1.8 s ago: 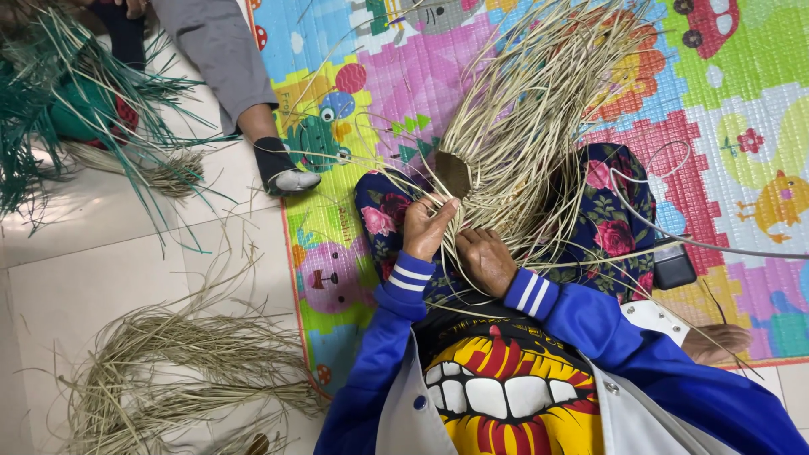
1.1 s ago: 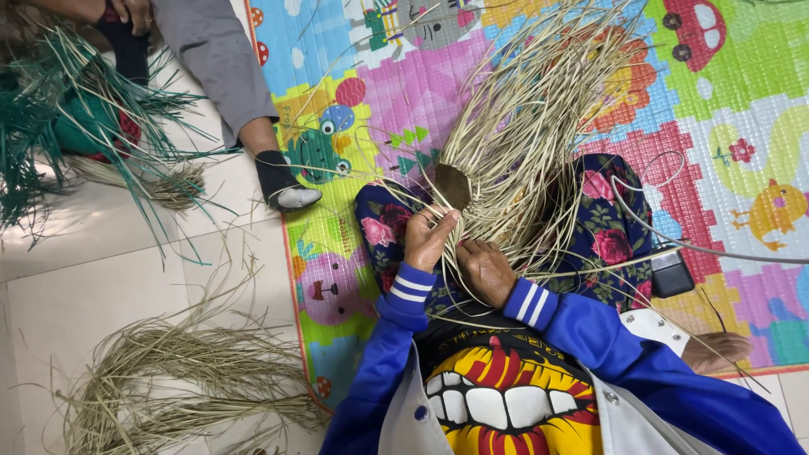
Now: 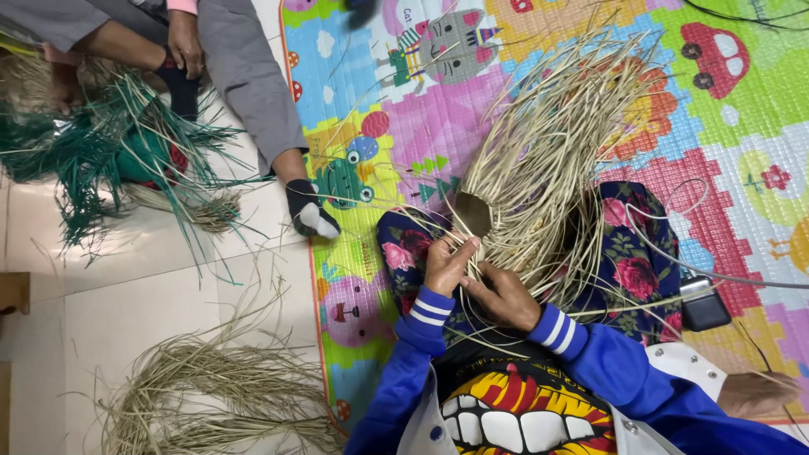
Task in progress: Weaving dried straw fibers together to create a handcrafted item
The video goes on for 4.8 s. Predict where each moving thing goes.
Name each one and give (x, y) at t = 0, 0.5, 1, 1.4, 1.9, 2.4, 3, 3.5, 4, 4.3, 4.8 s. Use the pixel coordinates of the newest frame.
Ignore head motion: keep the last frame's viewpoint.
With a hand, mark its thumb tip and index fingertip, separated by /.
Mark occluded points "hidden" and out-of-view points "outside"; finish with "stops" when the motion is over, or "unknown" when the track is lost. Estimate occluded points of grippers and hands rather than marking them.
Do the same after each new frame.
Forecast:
partly woven straw basket with long loose strands: (522, 192) (515, 204) (508, 208) (501, 207) (514, 193) (520, 178) (526, 174) (530, 177) (533, 189) (518, 195) (504, 202)
left hand: (476, 240)/(474, 240) (465, 244)/(463, 247) (458, 252)/(460, 259) (445, 251)/(451, 258) (458, 258)/(462, 262) (458, 251)/(466, 247) (465, 254)/(469, 260) (467, 255)/(471, 262) (467, 262)/(466, 261) (464, 254)/(462, 246) (459, 250)/(463, 252)
right hand: (468, 282)/(476, 286) (469, 272)/(475, 284) (462, 268)/(468, 281) (498, 263)/(493, 256) (459, 254)/(456, 244) (469, 263)/(473, 256) (465, 256)/(476, 253) (475, 259)/(486, 257) (448, 252)/(468, 250) (462, 246)/(465, 231) (466, 257)/(466, 253)

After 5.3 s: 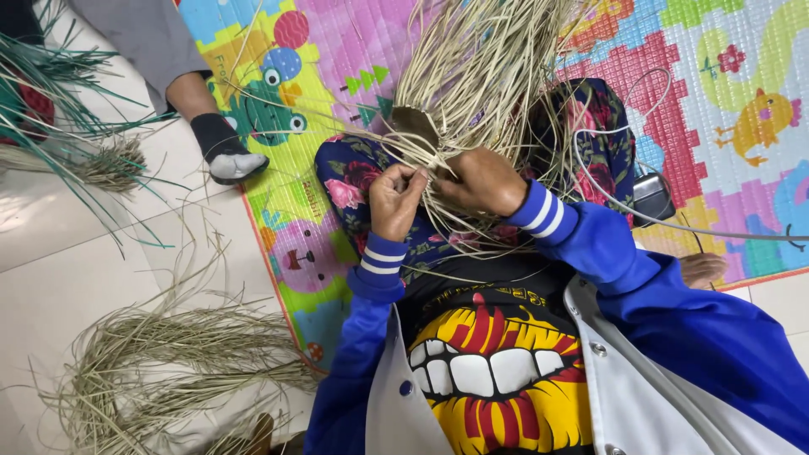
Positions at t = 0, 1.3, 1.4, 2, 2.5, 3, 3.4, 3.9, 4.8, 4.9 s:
partly woven straw basket with long loose strands: (468, 114) (470, 113) (470, 113) (472, 114) (479, 112) (475, 110) (478, 92) (469, 95) (466, 77) (477, 73)
left hand: (426, 174)/(426, 179) (431, 168)/(430, 183) (434, 170)/(434, 182) (437, 173)/(434, 188) (445, 171)/(441, 188) (446, 171)/(444, 179) (440, 173)/(438, 171) (434, 172)/(428, 184) (429, 162)/(430, 163) (429, 158)/(430, 155)
right hand: (446, 186)/(458, 184) (446, 183)/(469, 183) (444, 183)/(468, 188) (456, 188)/(468, 185) (446, 191)/(461, 171) (448, 175)/(472, 195) (428, 160)/(441, 155) (433, 170)/(438, 151) (448, 180)/(453, 158) (444, 173)/(448, 148)

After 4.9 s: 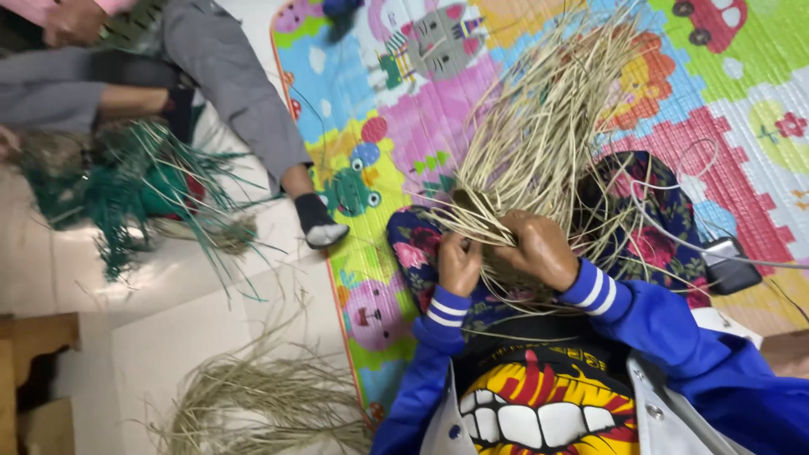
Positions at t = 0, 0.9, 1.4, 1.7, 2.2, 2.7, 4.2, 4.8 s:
partly woven straw basket with long loose strands: (521, 174) (539, 165) (536, 176) (536, 174) (529, 191) (523, 207) (519, 220) (520, 203)
left hand: (482, 240)/(483, 238) (500, 242)/(490, 248) (489, 237)/(496, 232) (486, 235)/(487, 227) (476, 253)/(477, 253) (486, 247)/(486, 241) (484, 244)/(483, 238) (478, 233)/(473, 236)
right hand: (494, 252)/(498, 232) (491, 232)/(505, 219) (495, 243)/(498, 228) (501, 258)/(497, 237) (503, 250)/(509, 232) (504, 260)/(517, 254) (520, 172)/(570, 102) (495, 253)/(493, 236)

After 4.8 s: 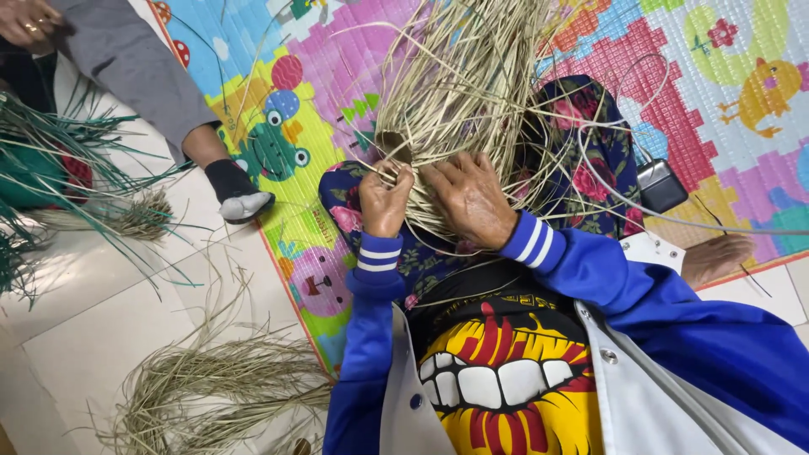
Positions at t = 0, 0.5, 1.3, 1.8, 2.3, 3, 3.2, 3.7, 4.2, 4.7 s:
partly woven straw basket with long loose strands: (451, 126) (451, 133) (452, 128) (452, 121) (449, 97) (456, 95) (452, 85) (455, 85) (445, 100) (377, 118)
left hand: (411, 168)/(406, 173) (339, 136)/(340, 142) (395, 198)/(404, 196) (407, 183)/(408, 179) (403, 169)/(393, 172) (412, 177)/(403, 170) (411, 173)/(405, 172) (405, 175)/(396, 161) (359, 153)/(336, 144) (335, 181)/(316, 171)
right hand: (432, 190)/(427, 170) (430, 207)/(446, 209) (424, 193)/(446, 199) (430, 204)/(445, 198) (429, 196)/(446, 183) (407, 175)/(409, 169) (406, 181)/(407, 171) (419, 189)/(416, 181) (509, 238)/(500, 235) (375, 206)/(379, 182)

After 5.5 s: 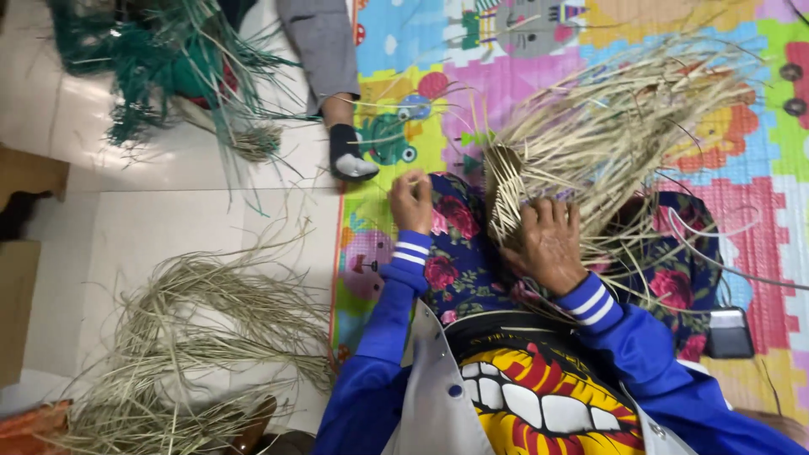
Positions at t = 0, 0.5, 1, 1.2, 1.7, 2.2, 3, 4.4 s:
partly woven straw basket with long loose strands: (562, 164) (568, 159) (567, 158) (568, 158) (566, 155) (565, 158) (555, 169) (573, 151)
left hand: (431, 178)/(423, 172) (413, 206)/(405, 176) (469, 188)/(452, 165) (469, 198)/(457, 180) (467, 195)/(457, 177) (466, 196)/(455, 177) (481, 183)/(485, 190) (512, 169)/(509, 177)
right hand: (500, 250)/(524, 210) (505, 242)/(521, 218) (506, 241)/(519, 218) (507, 241)/(518, 216) (506, 239)/(516, 217) (503, 240)/(512, 215) (507, 238)/(505, 224) (565, 189)/(572, 168)

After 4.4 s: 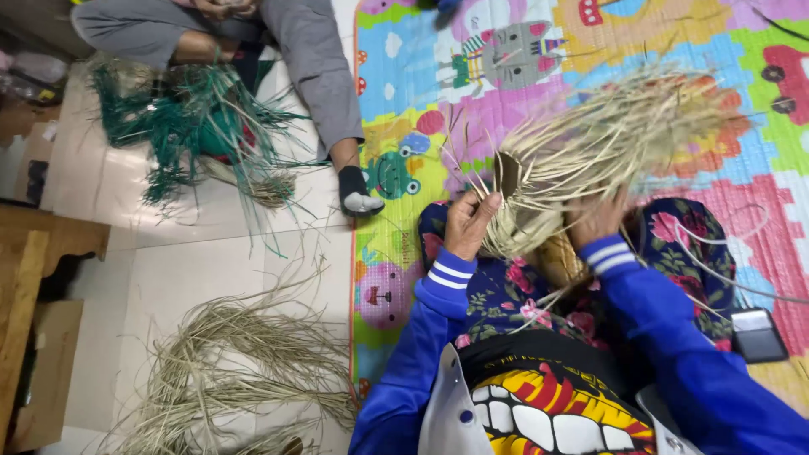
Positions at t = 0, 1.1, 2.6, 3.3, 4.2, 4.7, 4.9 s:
partly woven straw basket with long loose strands: (562, 171) (541, 189) (543, 194) (557, 204) (566, 214) (551, 222) (548, 221)
left hand: (498, 196)/(498, 203) (490, 226)/(491, 228) (506, 236)/(502, 237) (524, 241)/(519, 238) (519, 254)/(516, 253) (502, 259)/(503, 257) (499, 265)/(500, 269)
right hand: (567, 206)/(572, 185) (542, 243)/(544, 218) (517, 234)/(522, 226) (477, 288)/(481, 292) (451, 338)/(455, 331) (516, 279)/(530, 271) (509, 273)/(522, 277)

